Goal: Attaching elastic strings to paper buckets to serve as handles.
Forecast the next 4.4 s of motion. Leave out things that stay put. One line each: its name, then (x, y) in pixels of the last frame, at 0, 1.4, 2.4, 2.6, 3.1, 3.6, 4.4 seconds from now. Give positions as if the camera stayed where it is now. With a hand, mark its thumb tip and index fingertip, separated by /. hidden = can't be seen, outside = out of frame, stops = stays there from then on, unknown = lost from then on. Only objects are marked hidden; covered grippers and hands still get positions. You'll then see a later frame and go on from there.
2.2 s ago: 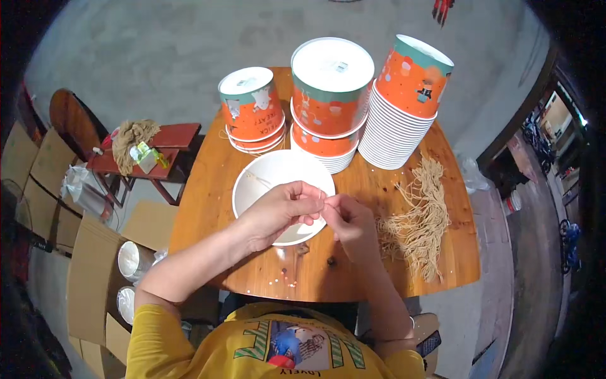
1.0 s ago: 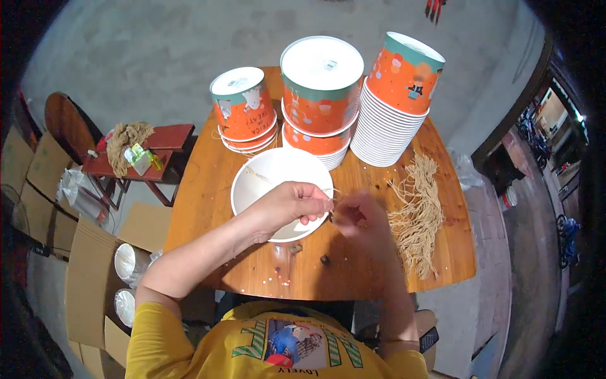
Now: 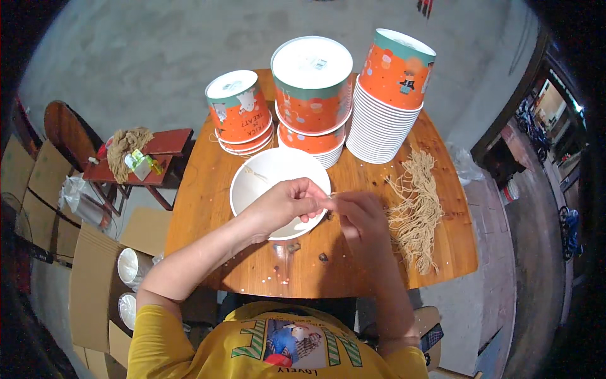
orange paper bucket: (280, 196) (292, 198) (302, 191) stops
tan string: (332, 196) (321, 222) (329, 206) (332, 211) (333, 209) stops
left hand: (322, 202)/(324, 201) (334, 212)/(334, 210) (323, 212)/(327, 200) (323, 217)/(327, 208) (326, 211)/(323, 206) (328, 214)/(327, 206) (334, 216)/(332, 199)
right hand: (344, 212)/(331, 202) (331, 224)/(336, 220) (334, 217)/(342, 213) (335, 213)/(344, 213) (333, 217)/(342, 215) (338, 216)/(344, 214) (346, 215)/(346, 209)

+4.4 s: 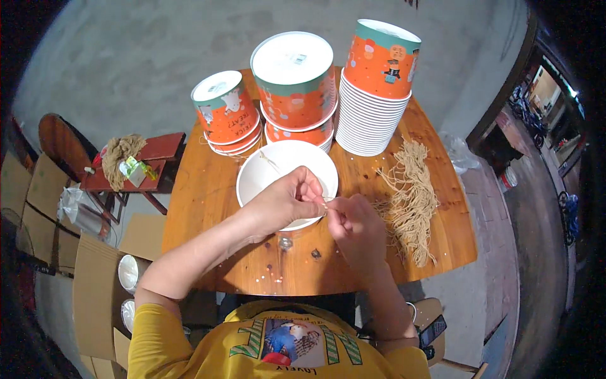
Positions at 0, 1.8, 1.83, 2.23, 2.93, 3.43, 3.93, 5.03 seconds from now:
orange paper bucket: (287, 189) (290, 192) (290, 193) (290, 193) (292, 193) (292, 194) (290, 213) (277, 196)
tan string: (325, 203) (327, 210) (327, 211) (328, 212) (329, 216) (327, 224) (295, 213) (306, 177)
left hand: (322, 212)/(319, 195) (323, 214)/(319, 199) (323, 214)/(319, 199) (320, 216)/(320, 202) (317, 215)/(316, 211) (317, 217)/(310, 210) (271, 241)/(268, 233) (277, 211)/(271, 214)
right hand: (334, 210)/(333, 203) (334, 218)/(336, 211) (333, 218)/(335, 211) (337, 212)/(338, 208) (336, 219)/(339, 213) (343, 232)/(346, 225) (305, 207)/(306, 203) (293, 195)/(299, 194)

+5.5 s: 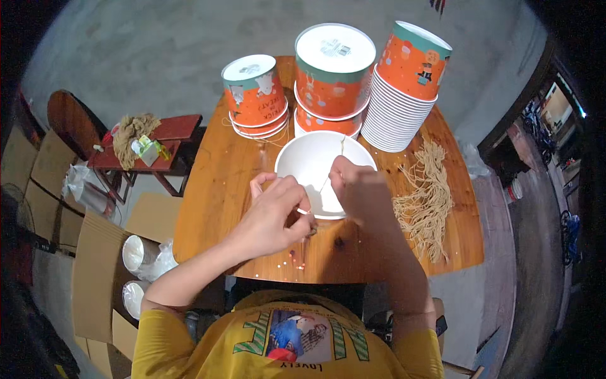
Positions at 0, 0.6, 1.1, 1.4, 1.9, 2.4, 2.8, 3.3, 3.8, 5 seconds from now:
orange paper bucket: (325, 178) (255, 214) (238, 64) (239, 68) (258, 68) (260, 86) stops
orange paper bucket: (333, 73) (333, 73) (333, 73) (333, 73) (333, 73) (333, 73) (329, 75) (345, 56) (306, 171) (300, 168)
tan string: (330, 175) (290, 180) hidden hidden hidden hidden hidden hidden hidden hidden
left hand: (304, 215)/(299, 211) (249, 172)/(255, 159) (170, 160)/(177, 149) (202, 162)/(209, 157) (225, 162)/(234, 160) (228, 153)/(234, 149) (296, 142)/(292, 122) (300, 123)/(297, 104) (285, 184)/(292, 172) (367, 174)/(369, 149)
right hand: (334, 172)/(340, 171) (317, 207)/(322, 202) (272, 91)/(270, 97) (275, 85)/(274, 91) (285, 91)/(281, 97) (301, 131)/(312, 101) (333, 73)/(335, 57) (398, 75)/(403, 72) (413, 199)/(411, 194) (397, 150)/(394, 155)

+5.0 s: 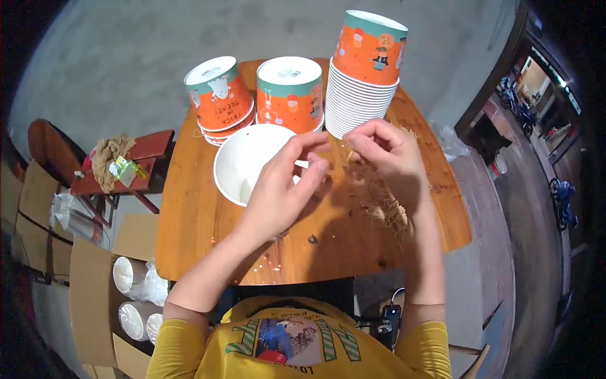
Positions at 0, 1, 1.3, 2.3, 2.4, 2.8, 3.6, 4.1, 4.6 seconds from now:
tan string: (350, 152) (316, 222) (311, 217) (316, 217) (315, 221) (289, 220) (288, 193) (274, 198) (277, 206)
left hand: (323, 166)/(323, 140) (309, 229)/(311, 232) (303, 230)/(300, 217) (310, 234)/(313, 232) (303, 238)/(305, 237) (286, 240)/(288, 227) (237, 190)/(248, 173) (245, 193)/(256, 172) (260, 200)/(275, 185)
right hand: (353, 137)/(351, 143) (315, 204)/(314, 206) (322, 198)/(321, 203) (316, 201)/(318, 206) (324, 200)/(326, 202) (293, 225)/(291, 219) (291, 207)/(292, 198) (286, 209)/(286, 202) (286, 210)/(288, 203)

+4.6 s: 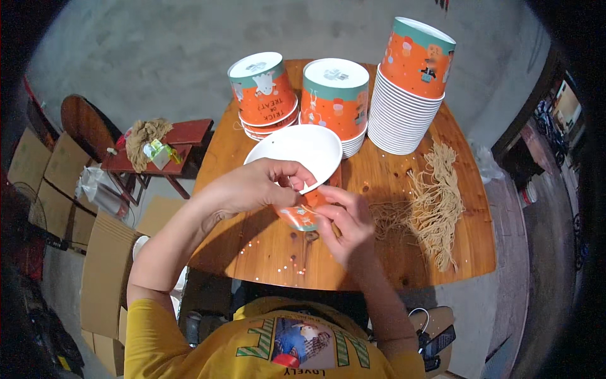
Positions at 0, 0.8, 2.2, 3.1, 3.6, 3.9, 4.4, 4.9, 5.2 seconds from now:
orange paper bucket: (296, 175) (299, 179) (299, 178) (309, 183) stops
tan string: (312, 211) (329, 198) (337, 207) (327, 201) (353, 197) (352, 206) (344, 206) (345, 203) (341, 202)
left hand: (295, 204)/(313, 190) (298, 207)/(313, 192) (325, 190)/(322, 184) (342, 199)/(345, 195) (347, 204)/(344, 209) (349, 204)/(346, 208) (343, 204)/(349, 199) (341, 208)/(347, 188) (340, 209)/(349, 189)
right hand: (320, 216)/(323, 210) (331, 209)/(338, 203) (345, 205)/(349, 200) (337, 199)/(338, 191) (357, 189)/(358, 180) (359, 206)/(364, 202) (351, 212)/(353, 209) (347, 209)/(357, 205) (350, 206)/(358, 205)

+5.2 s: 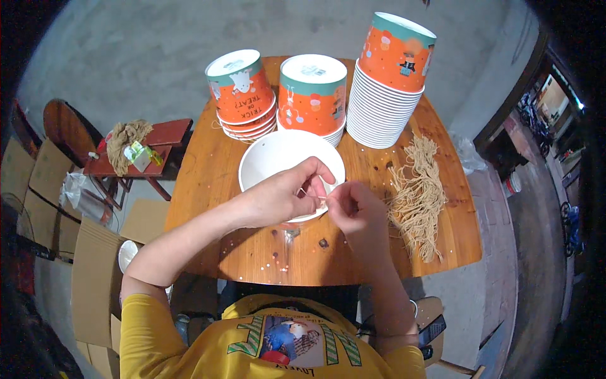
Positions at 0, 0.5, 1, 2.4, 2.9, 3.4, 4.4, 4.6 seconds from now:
orange paper bucket: (291, 179) (292, 179) (292, 177) (294, 179) (297, 178) (297, 178) (303, 173) (304, 174)
tan string: (320, 197) (321, 201) (323, 200) (332, 198) (334, 203) stops
left hand: (320, 204)/(328, 184) (312, 207)/(316, 199) (318, 201)/(314, 198) (328, 205)/(325, 190) (332, 202)/(323, 191) (329, 201)/(325, 189) (311, 198)/(313, 193) (314, 200)/(315, 196)
right hand: (329, 201)/(338, 199) (327, 204)/(334, 202) (330, 203)/(335, 204) (340, 202)/(344, 200) (340, 200)/(341, 199) (340, 204)/(344, 201) stops

